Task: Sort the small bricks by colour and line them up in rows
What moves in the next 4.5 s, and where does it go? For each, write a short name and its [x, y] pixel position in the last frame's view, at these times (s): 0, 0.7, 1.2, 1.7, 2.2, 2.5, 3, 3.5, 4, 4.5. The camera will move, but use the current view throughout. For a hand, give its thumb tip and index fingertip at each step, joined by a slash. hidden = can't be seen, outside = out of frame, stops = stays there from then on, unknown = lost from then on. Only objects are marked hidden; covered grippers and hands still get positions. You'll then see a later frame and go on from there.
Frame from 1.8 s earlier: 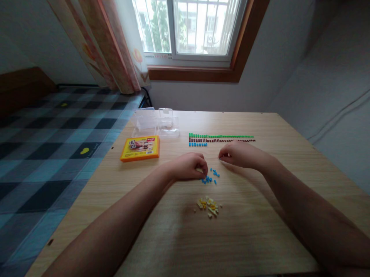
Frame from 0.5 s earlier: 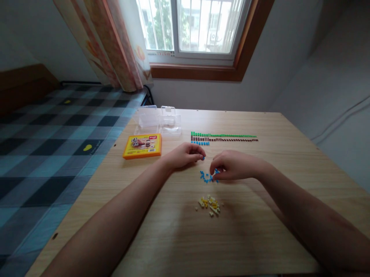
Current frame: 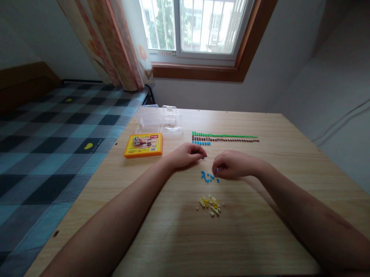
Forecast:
small blue brick: [218, 171] [213, 174] [216, 157] [216, 157] [212, 143] stops
left hand: [201, 158]/[205, 159] [203, 160]/[207, 162] [204, 160]/[208, 164] [203, 159]/[208, 160] [204, 159]/[207, 161] [204, 158]/[206, 161] [205, 158]/[207, 161] [205, 158]/[207, 160] [204, 155]/[207, 157] [198, 151]/[202, 152]
right hand: [221, 173]/[216, 178] [218, 173]/[213, 176] [225, 157]/[222, 159] [219, 158]/[216, 159] [215, 144]/[211, 143] [214, 145]/[211, 145] [214, 145]/[211, 144] [214, 145]/[210, 144] [217, 143]/[212, 142] [212, 160]/[207, 161]

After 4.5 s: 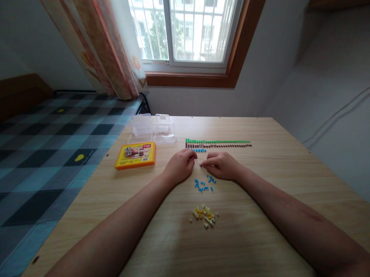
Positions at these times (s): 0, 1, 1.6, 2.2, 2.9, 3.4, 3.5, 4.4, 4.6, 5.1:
small blue brick: [201, 165] [208, 151] stops
small blue brick: hidden [196, 180] [196, 180] [197, 180] [195, 166] [198, 167] stops
left hand: [192, 159]/[196, 160] [193, 160]/[198, 162] [195, 164]/[199, 165] [195, 178]/[196, 175] [193, 169]/[196, 168] [199, 170]/[198, 167] [199, 173]/[198, 167] [195, 181]/[193, 172] [195, 180]/[193, 173] [196, 169]/[201, 168]
right hand: [206, 168]/[201, 169] [211, 151]/[207, 151] [211, 154]/[208, 155] [211, 162]/[213, 166] [210, 158]/[213, 160] [214, 171]/[208, 163] [213, 175]/[206, 165] [212, 173]/[207, 153] [211, 165]/[208, 149] [223, 168]/[212, 169]

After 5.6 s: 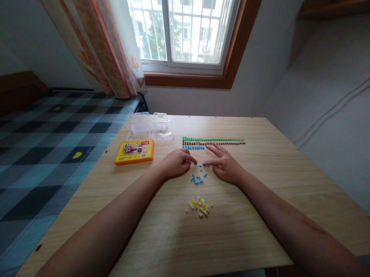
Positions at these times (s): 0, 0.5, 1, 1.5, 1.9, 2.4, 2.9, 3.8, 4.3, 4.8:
small blue brick: hidden hidden [193, 176] [194, 177] [193, 177] [193, 176] [197, 164] stops
left hand: [189, 163]/[197, 165] [188, 162]/[198, 162] [185, 165]/[193, 168] [186, 172]/[193, 175] [187, 176]/[190, 174] [190, 179]/[186, 172] [188, 165]/[182, 164] [193, 163]/[182, 165] stops
right hand: [215, 165]/[202, 165] [216, 163]/[205, 164] [215, 168]/[204, 170] [216, 170]/[203, 172] [207, 180]/[194, 182] [209, 179]/[196, 180] [210, 168]/[200, 166] [217, 187]/[208, 194] [217, 164]/[207, 163] [212, 166]/[208, 167]

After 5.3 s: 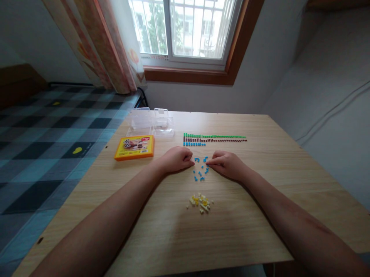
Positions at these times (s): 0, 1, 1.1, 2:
left hand: [192, 163]/[183, 163] [199, 170]/[189, 169] [199, 169]/[189, 169] [195, 160]/[188, 165]
right hand: [210, 165]/[205, 166] [213, 160]/[207, 160] [214, 158]/[208, 158] [210, 157]/[207, 157]

